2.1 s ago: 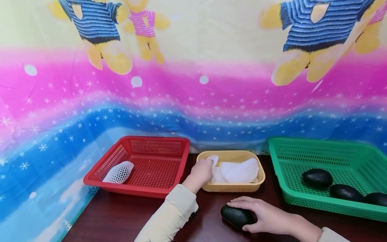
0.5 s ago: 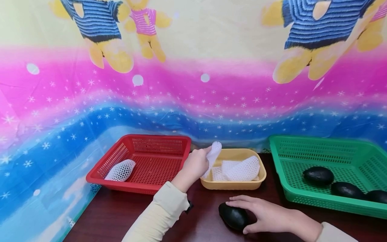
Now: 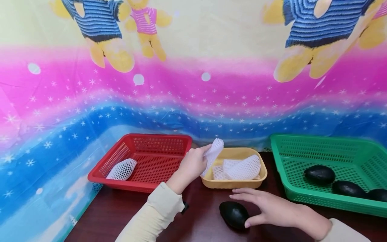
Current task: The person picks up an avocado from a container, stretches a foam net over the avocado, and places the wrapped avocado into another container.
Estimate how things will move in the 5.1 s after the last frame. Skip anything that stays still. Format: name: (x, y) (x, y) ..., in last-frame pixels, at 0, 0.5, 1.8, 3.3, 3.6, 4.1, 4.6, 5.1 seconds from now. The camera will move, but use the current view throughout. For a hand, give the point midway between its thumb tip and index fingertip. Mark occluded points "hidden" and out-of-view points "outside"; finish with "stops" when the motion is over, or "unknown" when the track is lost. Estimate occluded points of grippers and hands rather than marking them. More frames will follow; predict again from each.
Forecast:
white foam net: (212, 155) (216, 156) (222, 187) (226, 192) (222, 196) (220, 194) (220, 194) (218, 198)
left hand: (211, 152) (213, 156) (222, 189) (222, 192) (224, 194) (211, 189) (214, 192) (221, 192)
right hand: (239, 211) (245, 186) (237, 194) (236, 200) (235, 210) (239, 202) (237, 200) (235, 207)

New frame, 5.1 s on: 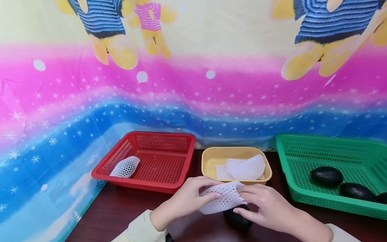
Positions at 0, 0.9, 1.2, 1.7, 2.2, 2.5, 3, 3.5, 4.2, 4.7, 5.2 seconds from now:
dark avocado: (238, 216) (238, 216) (238, 216) (238, 216) (238, 216) (238, 216) (238, 214) (237, 214) (240, 205) (239, 196) (235, 199)
white foam net: (222, 198) (220, 198) (217, 203) (217, 198) (209, 197) (206, 197) (205, 197) (205, 197) (204, 198) (205, 200) (208, 200)
left hand: (225, 192) (220, 195) (226, 201) (225, 201) (212, 203) (207, 204) (207, 204) (206, 204) (205, 205) (205, 208) (209, 206)
right hand: (239, 208) (238, 201) (236, 203) (235, 201) (243, 198) (241, 206) (237, 217) (236, 217) (241, 207) (242, 198) (236, 200)

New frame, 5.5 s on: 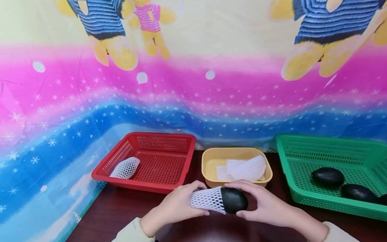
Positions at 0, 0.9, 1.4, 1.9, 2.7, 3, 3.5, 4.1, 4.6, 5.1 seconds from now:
dark avocado: (230, 200) (224, 199) (220, 203) (217, 202) (217, 198) (217, 196) (218, 198) (218, 199) (218, 199) (210, 190)
white foam net: (207, 200) (212, 199) (217, 203) (218, 202) (220, 198) (219, 196) (220, 198) (220, 199) (219, 199) (212, 189)
left hand: (210, 202) (217, 201) (222, 204) (224, 203) (221, 199) (221, 197) (222, 199) (223, 200) (221, 201) (212, 190)
right hand: (232, 201) (234, 200) (234, 206) (233, 205) (237, 199) (237, 196) (235, 198) (235, 199) (236, 198) (251, 186)

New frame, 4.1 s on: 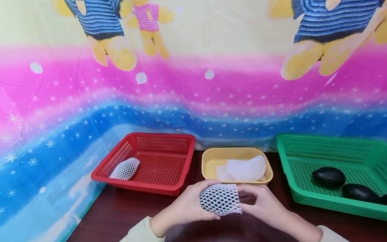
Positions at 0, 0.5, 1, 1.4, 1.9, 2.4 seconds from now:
dark avocado: (218, 200) (218, 200) (210, 190) (191, 178) (173, 159) (152, 153)
white foam net: (220, 200) (220, 200) (212, 189) (193, 176) (174, 157) (154, 151)
left hand: (223, 200) (222, 201) (212, 191) (194, 178) (175, 160) (153, 153)
right hand: (235, 199) (236, 198) (251, 187) (285, 173) (318, 168) (344, 171)

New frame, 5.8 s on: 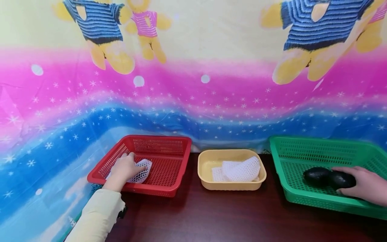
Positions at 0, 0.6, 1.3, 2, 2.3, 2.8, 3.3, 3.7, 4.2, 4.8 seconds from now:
dark avocado: (340, 180) (335, 167) (310, 174) (279, 186) (268, 190) (248, 209) (240, 209) stops
left hand: (141, 163) (148, 153) (162, 150) (183, 151) (195, 151) (212, 154) (225, 159) (231, 166) (236, 174) (235, 171)
right hand: (339, 181) (328, 163) (302, 169) (272, 183) (260, 188) (240, 207) (234, 208) (231, 210) stops

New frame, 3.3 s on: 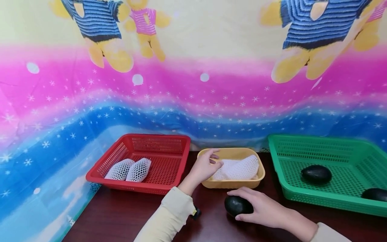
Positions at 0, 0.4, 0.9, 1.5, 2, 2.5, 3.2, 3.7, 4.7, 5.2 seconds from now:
white foam net: (242, 169) (242, 169) (242, 168) (241, 167) (235, 166) (234, 165) (235, 168) (232, 168) (222, 177) (225, 183)
left hand: (225, 157) (230, 165) (235, 172) (234, 170) (229, 164) (226, 164) (224, 167) (220, 166) (208, 181) (213, 189)
right hand: (233, 206) (231, 208) (231, 209) (232, 209) (233, 209) (232, 208) (233, 207) (241, 193) (247, 183) (237, 189)

